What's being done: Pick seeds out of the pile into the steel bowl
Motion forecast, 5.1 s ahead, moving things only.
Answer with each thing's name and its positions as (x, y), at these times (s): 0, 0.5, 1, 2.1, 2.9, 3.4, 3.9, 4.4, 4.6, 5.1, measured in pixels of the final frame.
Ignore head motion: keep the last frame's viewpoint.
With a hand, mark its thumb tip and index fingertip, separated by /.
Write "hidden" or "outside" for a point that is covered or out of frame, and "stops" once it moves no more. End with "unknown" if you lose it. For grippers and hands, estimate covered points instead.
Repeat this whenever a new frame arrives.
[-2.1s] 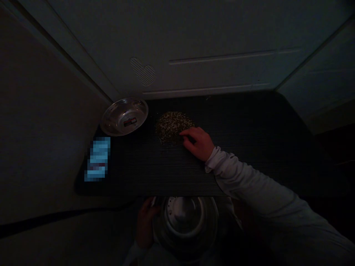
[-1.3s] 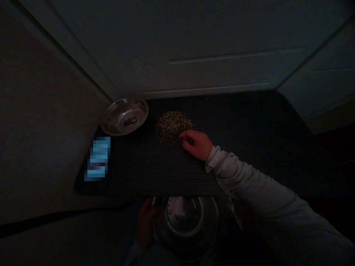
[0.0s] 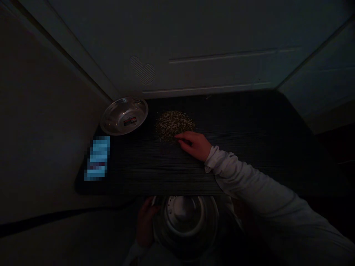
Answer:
right hand: (181, 143)/(174, 138) (180, 144)/(173, 140) (181, 144)/(173, 141) (181, 146)/(173, 144) (181, 150)/(174, 147) (181, 145)/(175, 142) (174, 145)/(168, 143) (174, 148)/(166, 146) (174, 148)/(166, 147) (171, 148)/(164, 147)

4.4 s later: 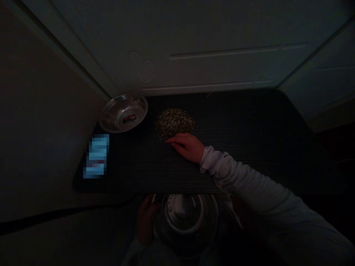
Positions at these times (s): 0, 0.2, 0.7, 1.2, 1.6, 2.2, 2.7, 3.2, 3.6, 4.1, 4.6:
right hand: (173, 146)/(165, 144) (173, 145)/(165, 144) (170, 146)/(163, 144) (169, 152)/(162, 152) (174, 156)/(167, 158) (179, 155)/(172, 158) (182, 154)/(176, 159) (185, 155)/(180, 158) (188, 140)/(185, 136) (196, 145)/(193, 142) (191, 165)/(189, 160)

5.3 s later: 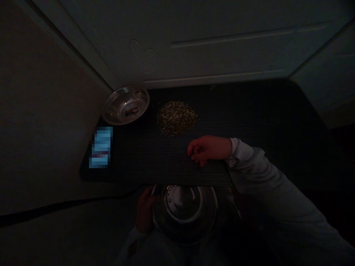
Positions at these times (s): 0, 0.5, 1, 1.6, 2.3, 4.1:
right hand: (192, 160)/(189, 158) (185, 156)/(179, 154) (184, 157)/(176, 155) (186, 163)/(180, 162) (187, 171)/(183, 168) (183, 171)/(177, 167)

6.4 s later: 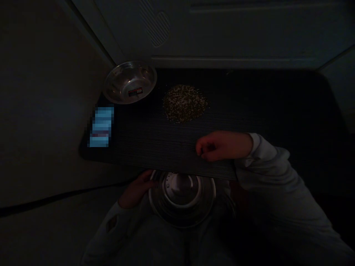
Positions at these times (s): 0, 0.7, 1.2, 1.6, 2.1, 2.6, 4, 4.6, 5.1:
right hand: (204, 159)/(198, 158) (194, 159)/(189, 157) (194, 155)/(187, 153) (203, 126)/(199, 124) (199, 130)/(196, 128) (196, 134)/(193, 133) (191, 143)/(189, 141) (189, 147)/(188, 145) (193, 146)/(191, 145)

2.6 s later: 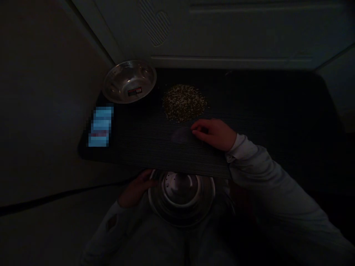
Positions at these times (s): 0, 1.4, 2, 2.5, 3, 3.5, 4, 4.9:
right hand: (194, 134)/(191, 132) (190, 143)/(188, 141) (188, 147)/(187, 145) (191, 146)/(189, 145) (208, 151)/(210, 149) (206, 156)/(206, 154) (208, 155)/(207, 153) (208, 159)/(208, 159)

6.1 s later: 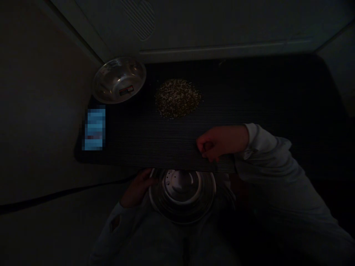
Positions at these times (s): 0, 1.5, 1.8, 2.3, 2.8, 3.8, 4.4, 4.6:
right hand: (204, 159)/(205, 159) (202, 151)/(201, 151) (201, 154)/(200, 154) (200, 156)/(200, 156) (200, 158)/(199, 158) (201, 152)/(199, 153) (201, 157)/(199, 158) (200, 152)/(199, 152)

